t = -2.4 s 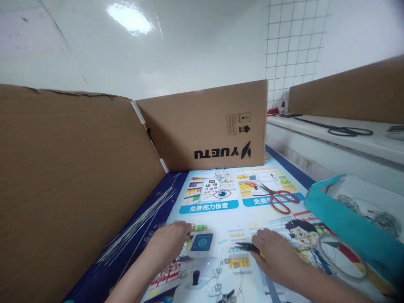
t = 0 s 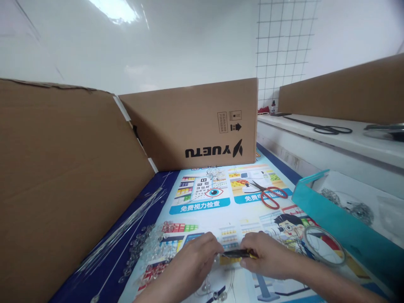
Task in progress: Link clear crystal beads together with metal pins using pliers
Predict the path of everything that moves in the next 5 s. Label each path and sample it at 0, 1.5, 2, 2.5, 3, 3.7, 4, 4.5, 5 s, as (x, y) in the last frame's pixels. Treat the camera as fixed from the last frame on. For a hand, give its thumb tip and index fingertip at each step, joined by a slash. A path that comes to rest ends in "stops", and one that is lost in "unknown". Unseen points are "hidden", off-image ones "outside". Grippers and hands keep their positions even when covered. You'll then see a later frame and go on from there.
left hand: (213, 254)/(227, 257) (213, 246)/(219, 244) (215, 248)/(218, 253) (213, 244)/(213, 253) stops
right hand: (246, 263)/(245, 260) (245, 258)/(248, 257) (242, 259)/(243, 257) (240, 255)/(245, 256) stops

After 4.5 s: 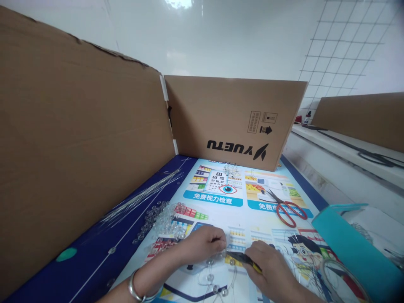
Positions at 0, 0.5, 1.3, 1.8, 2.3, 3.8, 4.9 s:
left hand: (223, 244)/(222, 252) (223, 244)/(222, 254) (223, 246)/(220, 254) (223, 245)/(223, 251) (223, 246)/(223, 251) (218, 250)/(227, 249) (221, 252)/(224, 255)

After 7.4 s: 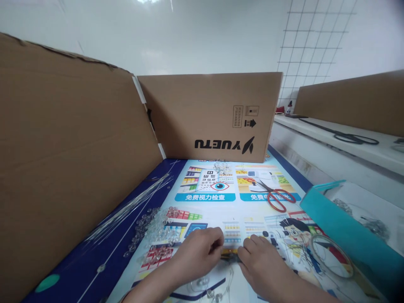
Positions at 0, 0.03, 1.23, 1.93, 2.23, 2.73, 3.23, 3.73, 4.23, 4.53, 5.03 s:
yellow-handled needle-nose pliers: (235, 257) (236, 257) (235, 256) (235, 256) (245, 255) (246, 264) (243, 264) (241, 258) stops
chain of clear crystal beads on metal pins: (213, 284) (213, 284) (216, 283) (216, 282) (214, 276) (212, 275) (212, 275) (214, 274) stops
left hand: (217, 246)/(220, 249) (217, 247)/(220, 249) (219, 248)/(221, 255) (219, 247)/(221, 252) (213, 239)/(215, 244) (209, 237)/(211, 238) (210, 237)/(213, 240) (218, 244)/(221, 249) (213, 248)/(218, 254) (213, 246)/(219, 252) (214, 249)/(218, 256)
right hand: (245, 261)/(243, 262) (245, 261)/(243, 262) (242, 261)/(238, 257) (242, 260)/(238, 257) (250, 260)/(252, 259) (251, 269)/(257, 270) (248, 271)/(251, 269) (247, 263)/(249, 261) stops

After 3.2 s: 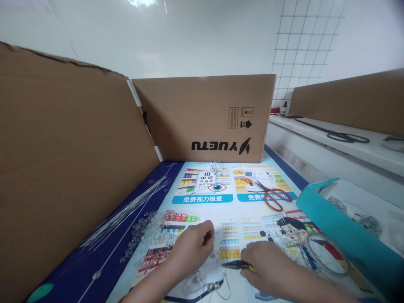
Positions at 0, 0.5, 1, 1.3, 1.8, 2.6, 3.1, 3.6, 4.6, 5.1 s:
yellow-handled needle-nose pliers: (241, 264) (238, 258) (239, 258) (239, 258) (238, 258) (239, 260) (240, 264) (240, 269) (239, 246) (234, 240)
chain of clear crystal beads on metal pins: (210, 277) (212, 275) (212, 274) (213, 274) (213, 275) (213, 276) (210, 280) (209, 281) (216, 268) (218, 260)
left hand: (207, 239)/(210, 241) (215, 245)/(218, 250) (210, 249)/(215, 255) (210, 248)/(216, 253) (211, 250)/(215, 257) (210, 255)/(216, 262) (211, 256)/(216, 263) (211, 255)/(215, 261) (213, 246)/(216, 247) (214, 236)/(214, 241)
right hand: (245, 271)/(248, 269) (244, 263)/(246, 261) (244, 263)/(246, 261) (244, 264)/(246, 261) (243, 264)/(246, 261) (244, 266)/(246, 263) (246, 268)/(251, 268) (245, 272)/(253, 273) (245, 250)/(250, 250) (242, 242)/(244, 242)

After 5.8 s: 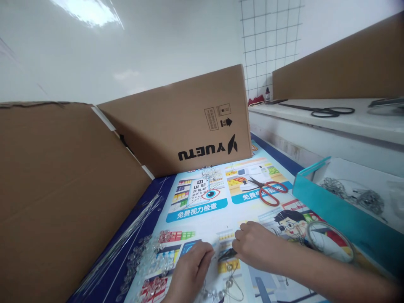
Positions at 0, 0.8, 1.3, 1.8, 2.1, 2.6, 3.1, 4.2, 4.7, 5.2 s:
chain of clear crystal beads on metal pins: (221, 284) (220, 286) (216, 286) (214, 285) (213, 284) (213, 283) (213, 284) stops
right hand: (240, 252)/(243, 252) (240, 255)/(243, 254) (238, 259)/(242, 255) (234, 258)/(239, 253) (233, 259)/(237, 252) (233, 261)/(236, 254) (234, 261)/(237, 256) (234, 259)/(237, 254) stops

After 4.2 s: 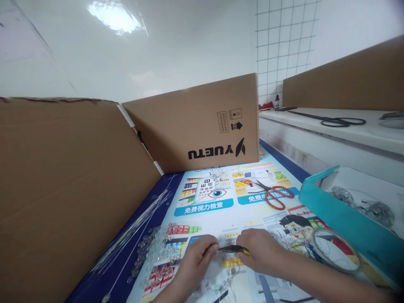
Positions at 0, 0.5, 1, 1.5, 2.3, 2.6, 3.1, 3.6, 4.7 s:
yellow-handled needle-nose pliers: (235, 248) (238, 249) (235, 249) (234, 250) (235, 249) (235, 244) (234, 225) (233, 226) (238, 228)
chain of clear crystal beads on metal pins: (217, 279) (220, 279) (219, 278) (218, 281) (219, 278) (221, 272) (221, 245) (221, 246) (219, 249)
left hand: (217, 245)/(219, 252) (215, 247)/(216, 249) (214, 246)/(216, 249) (215, 245)/(215, 252) (215, 257)/(216, 255) (217, 249)/(217, 247) (222, 222)/(220, 229) (219, 223)/(218, 227) (214, 222)/(214, 227)
right hand: (240, 255)/(242, 252) (241, 257)/(244, 251) (239, 254)/(243, 251) (239, 256)/(241, 252) (241, 255)/(243, 254) (240, 250)/(241, 248) (240, 230)/(239, 231) (239, 229)/(239, 230) (240, 233)/(244, 234)

